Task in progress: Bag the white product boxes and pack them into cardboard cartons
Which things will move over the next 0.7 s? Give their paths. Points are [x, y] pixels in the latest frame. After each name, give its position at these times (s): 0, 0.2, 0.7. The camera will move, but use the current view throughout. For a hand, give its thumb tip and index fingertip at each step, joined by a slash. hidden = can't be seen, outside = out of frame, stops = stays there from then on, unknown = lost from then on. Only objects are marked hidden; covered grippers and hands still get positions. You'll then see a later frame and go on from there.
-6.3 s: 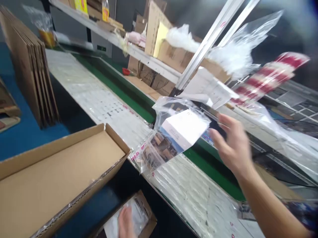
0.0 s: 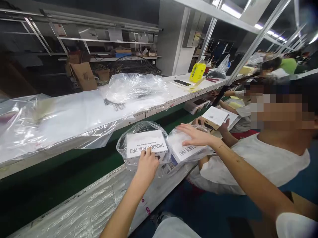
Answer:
bagged white product box: [186, 145] [189, 147] [189, 171]
left hand: [152, 161]/[156, 162] [146, 159]/[147, 159] [145, 142]/[143, 143]
right hand: [182, 143]/[178, 129] [193, 138]/[188, 137] [179, 160]/[184, 162]

